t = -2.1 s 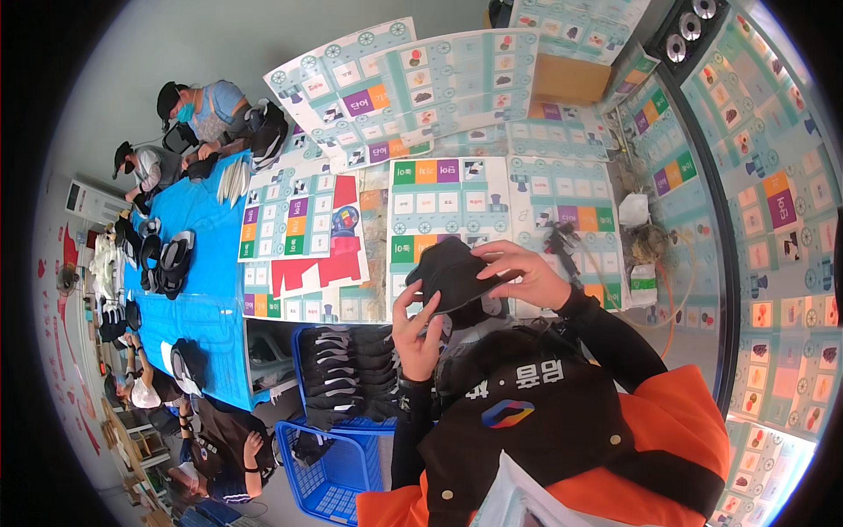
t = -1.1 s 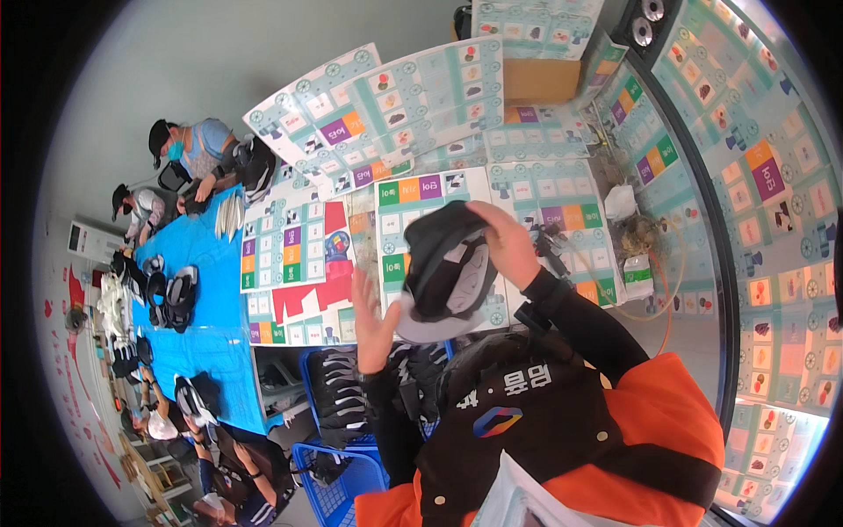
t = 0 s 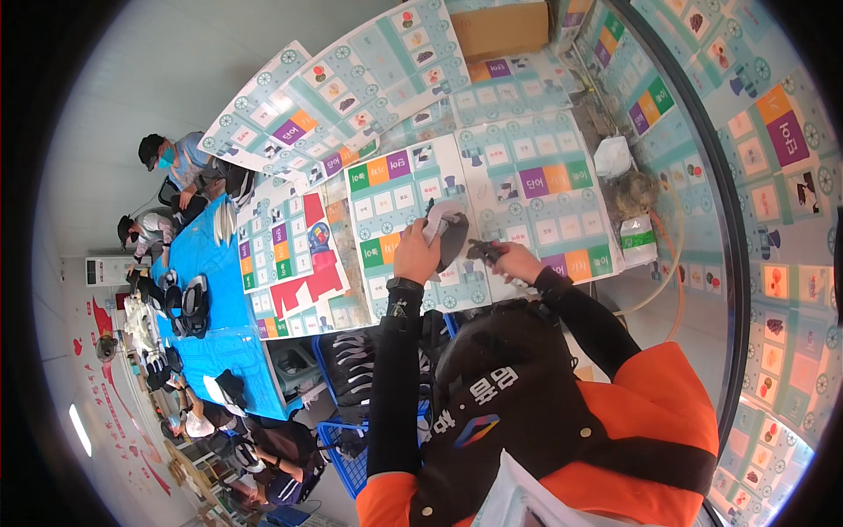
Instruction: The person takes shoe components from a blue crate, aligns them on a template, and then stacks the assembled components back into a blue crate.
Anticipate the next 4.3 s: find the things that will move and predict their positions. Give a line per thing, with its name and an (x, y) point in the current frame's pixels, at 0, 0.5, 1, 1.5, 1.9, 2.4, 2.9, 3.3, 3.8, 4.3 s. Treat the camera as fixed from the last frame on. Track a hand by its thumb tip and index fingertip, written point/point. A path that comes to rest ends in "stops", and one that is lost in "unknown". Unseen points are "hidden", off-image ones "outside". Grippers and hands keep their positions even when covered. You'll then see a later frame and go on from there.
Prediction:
black shoe upper with grey trim: (447, 235) (444, 238) (440, 241) (437, 246) (436, 243) (445, 238) (448, 234) (415, 253) (194, 341) hidden
glue spray gun with orange hose: (486, 252) (478, 256) (474, 251) (470, 262) (472, 263) (479, 248) (485, 245) (464, 263) (545, 219) (535, 212)
left hand: (437, 232)/(424, 221) (436, 237)/(423, 224) (433, 241)/(421, 228) (430, 249)/(417, 232) (431, 245)/(417, 229) (439, 237)/(426, 223) (443, 234)/(430, 220) (430, 258)/(415, 243) (276, 366)/(276, 361) (498, 427)/(496, 424)
right hand: (495, 265)/(491, 257) (489, 261)/(488, 259) (483, 257)/(482, 256) (480, 266)/(480, 266) (485, 275)/(486, 276) (487, 259)/(486, 257) (496, 255)/(496, 253) (493, 266)/(485, 252) (535, 211)/(531, 192) (485, 300)/(478, 295)

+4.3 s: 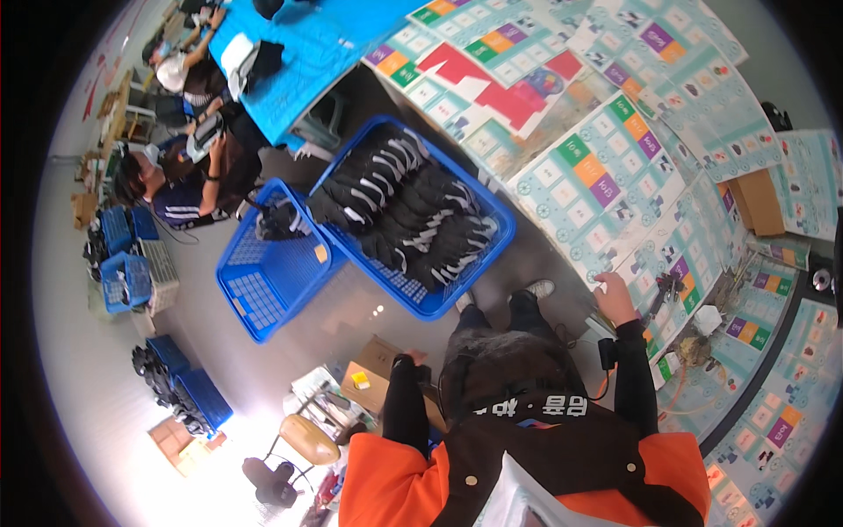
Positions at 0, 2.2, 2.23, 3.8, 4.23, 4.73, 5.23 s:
nested stack of black shoe uppers: (367, 178) (354, 184) (355, 184) (516, 99) (539, 98) (530, 93) (530, 93)
black shoe upper with grey trim: hidden hidden hidden hidden hidden (398, 128) (493, 207)
left hand: (423, 362)/(421, 357) (329, 225)/(338, 234) (330, 225)/(339, 234) (542, 56)/(541, 45) (452, 63)/(427, 50) (397, 146)/(406, 157) (459, 225)/(475, 220)
right hand: (592, 286)/(591, 277) (392, 145)/(401, 138) (392, 145)/(400, 138) (405, 155)/(408, 146) (534, 190)/(530, 182) (459, 156)/(461, 120) (519, 232)/(529, 186)

